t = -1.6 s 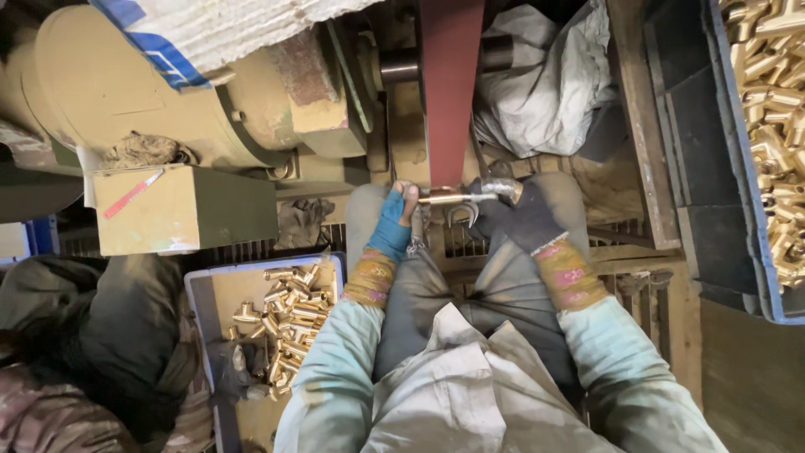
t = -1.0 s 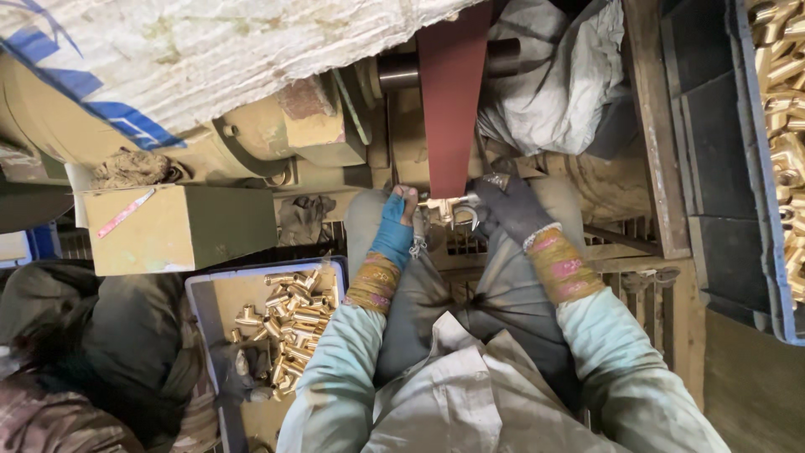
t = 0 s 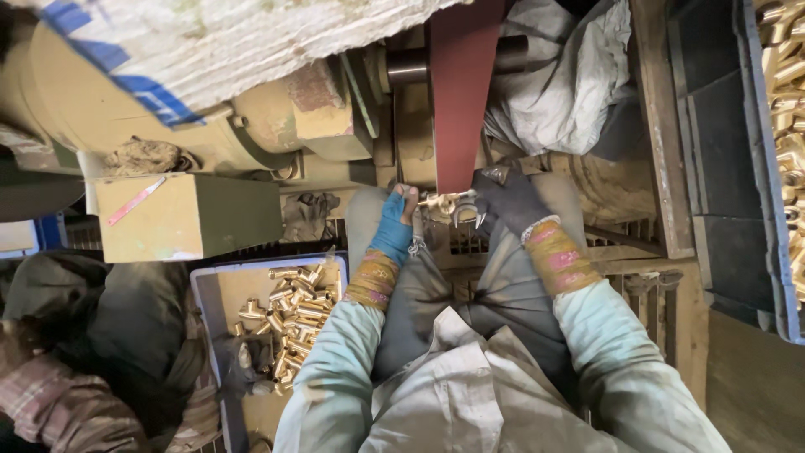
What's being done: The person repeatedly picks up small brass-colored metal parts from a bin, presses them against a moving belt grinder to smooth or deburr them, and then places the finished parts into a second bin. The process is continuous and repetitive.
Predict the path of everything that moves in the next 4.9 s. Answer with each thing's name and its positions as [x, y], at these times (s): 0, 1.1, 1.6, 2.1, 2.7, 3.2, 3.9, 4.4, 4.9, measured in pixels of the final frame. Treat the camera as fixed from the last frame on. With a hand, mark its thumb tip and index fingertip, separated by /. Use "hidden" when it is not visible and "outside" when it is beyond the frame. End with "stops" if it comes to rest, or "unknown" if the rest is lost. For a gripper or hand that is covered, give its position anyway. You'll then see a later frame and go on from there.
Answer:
brass T-shaped fitting: [444, 201] [447, 216] [424, 197] [441, 270] [454, 254] [458, 205] [455, 203] [431, 266] hidden
short gray metal rod: [469, 195] [458, 241] [435, 226] [453, 316] [491, 280] [495, 202] [488, 199] [457, 273] hidden
left hand: [414, 192]/[415, 193] [433, 188]/[440, 197] [411, 174]/[422, 178] [420, 229]/[427, 221] [430, 230]/[431, 220] [427, 196]/[427, 193] [421, 190]/[425, 194] [419, 247]/[413, 236] [275, 309]/[272, 291]
right hand: [477, 186]/[476, 185] [446, 257]/[456, 263] [419, 246]/[429, 243] [436, 345]/[449, 291] [486, 300]/[490, 264] [492, 205]/[486, 200] [486, 204]/[482, 205] [439, 293]/[444, 276] [496, 283]/[493, 262]

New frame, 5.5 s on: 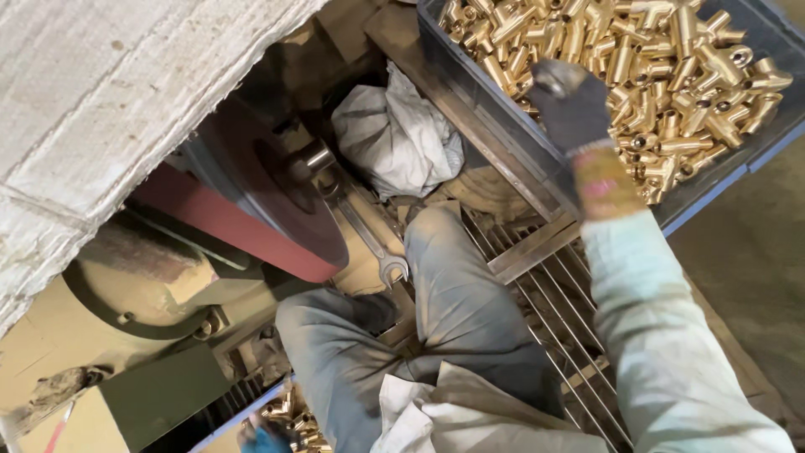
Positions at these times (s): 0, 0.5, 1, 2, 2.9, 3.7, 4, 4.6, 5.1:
brass T-shaped fitting: hidden hidden [449, 229] [379, 326] [373, 277] [370, 284] [361, 286] [362, 284] [355, 289]
short gray metal rod: hidden hidden hidden [406, 318] [389, 264] [381, 275] [382, 270] [375, 273] [372, 271]
left hand: [251, 403]/[259, 404] [300, 351]/[290, 344] [334, 334]/[327, 320] [359, 328]/[363, 326] [349, 276]/[354, 282] [342, 280]/[349, 283] [335, 285]/[341, 290] [336, 280]/[344, 284] [335, 287]/[337, 293]
right hand: [531, 92]/[559, 82] [515, 87]/[519, 76] [469, 235]/[466, 226] [401, 340]/[391, 315] [391, 266]/[385, 262] [379, 267]/[381, 277] [382, 277]/[379, 272] [370, 257]/[372, 264] [371, 273]/[369, 269]

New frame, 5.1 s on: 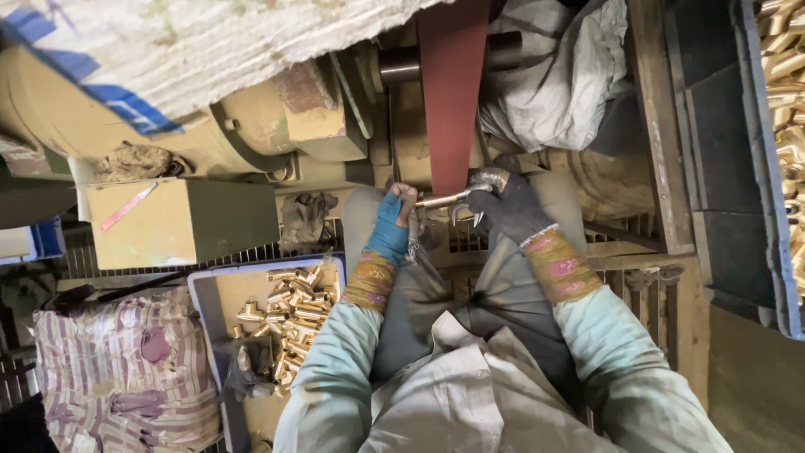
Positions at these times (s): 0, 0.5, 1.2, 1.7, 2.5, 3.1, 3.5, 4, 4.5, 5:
brass T-shaped fitting: [439, 201] [440, 213] [452, 295] [463, 230] [462, 202] [454, 200] [453, 199] [402, 255] hidden hidden
short gray metal rod: [472, 193] [467, 211] [470, 335] [504, 234] [486, 197] [489, 197] [475, 197] [453, 263] hidden hidden
left hand: [414, 190]/[412, 196] [410, 196]/[411, 199] [437, 258]/[441, 239] [430, 214]/[430, 214] [428, 186]/[426, 192] [421, 186]/[425, 192] [422, 183]/[426, 185] [379, 255]/[379, 247] [287, 295]/[273, 293] [353, 240]/[340, 219]
right hand: [471, 195]/[468, 190] [473, 203]/[469, 211] [457, 375]/[463, 337] [506, 242]/[502, 222] [494, 187]/[487, 197] [482, 200]/[479, 199] [483, 196]/[475, 196] [471, 285]/[463, 262] [506, 259]/[509, 240] [752, 181]/[760, 170]

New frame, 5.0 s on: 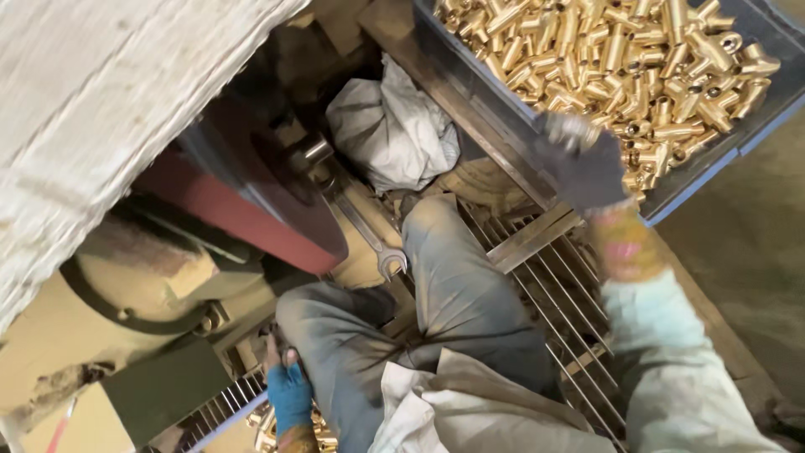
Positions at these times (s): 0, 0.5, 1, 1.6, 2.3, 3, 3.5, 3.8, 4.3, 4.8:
brass T-shaped fitting: hidden hidden [542, 194] [450, 312] [376, 321] [363, 272] [367, 276] [367, 273] [356, 275] [358, 277]
short gray metal rod: hidden hidden hidden hidden [404, 312] [384, 256] [379, 263] [380, 261] [378, 260] [369, 264]
left hand: [291, 351]/[273, 338] [285, 354]/[276, 361] [385, 311]/[378, 296] [431, 306]/[429, 299] [355, 315]/[359, 317] [340, 272]/[343, 275] [341, 273]/[342, 279] [340, 270]/[344, 276] [332, 277]/[338, 281] [329, 276]/[335, 281]
right hand: [543, 148]/[545, 138] [550, 76]/[561, 70] [558, 200]/[571, 199] [477, 307]/[471, 280] [399, 328]/[386, 295] [383, 263]/[383, 258] [384, 256]/[391, 265] [381, 248]/[386, 259] [374, 267]/[369, 259] [369, 252]/[372, 260]

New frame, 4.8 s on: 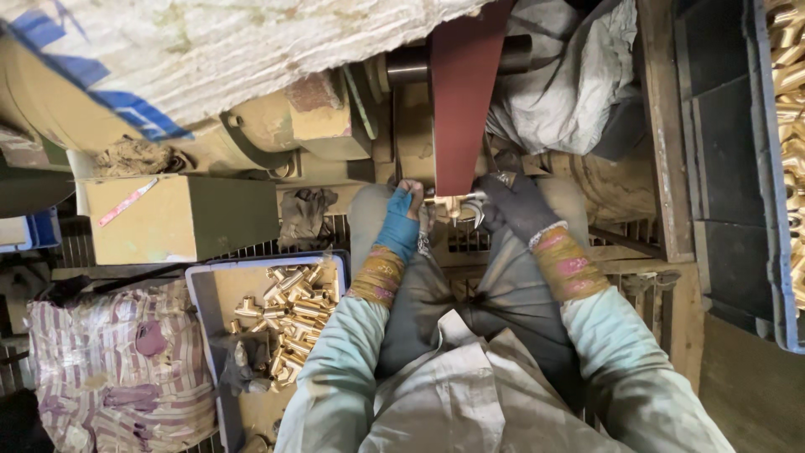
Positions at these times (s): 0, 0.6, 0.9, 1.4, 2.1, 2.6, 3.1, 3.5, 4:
brass T-shaped fitting: hidden hidden hidden hidden hidden hidden hidden [685, 260] [564, 304]
short gray metal rod: [477, 195] [483, 193] [471, 199] [471, 215] hidden hidden hidden hidden hidden
left hand: [420, 185]/[421, 192] [416, 188]/[418, 197] [417, 191]/[417, 197] [430, 204]/[432, 200] [256, 286]/[247, 284] [299, 259]/[296, 260] [393, 227]/[389, 221] [568, 284]/[561, 259] [554, 292]/[547, 281]
right hand: [485, 183]/[480, 194] [480, 200]/[478, 190] [478, 195]/[476, 198] [480, 221]/[476, 214] [535, 276]/[537, 259] [723, 217]/[729, 217] [794, 132]/outside [722, 288]/[737, 279] [606, 312]/[605, 291]

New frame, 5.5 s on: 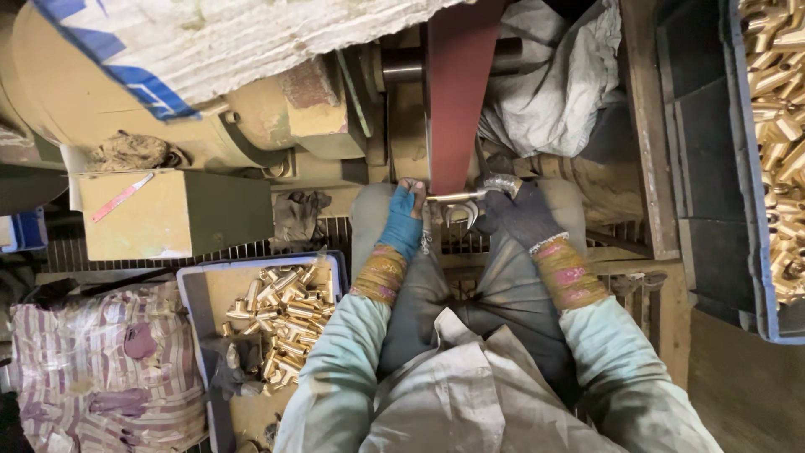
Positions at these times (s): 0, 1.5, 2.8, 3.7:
short gray metal rod: [483, 193] [474, 190] [461, 204] hidden
left hand: [422, 186]/[423, 191] [415, 181]/[416, 190] [415, 190]/[417, 188] [303, 249]/[296, 235]
right hand: [488, 194]/[483, 194] [479, 176]/[477, 183] [468, 205]/[466, 206] [633, 230]/[644, 219]

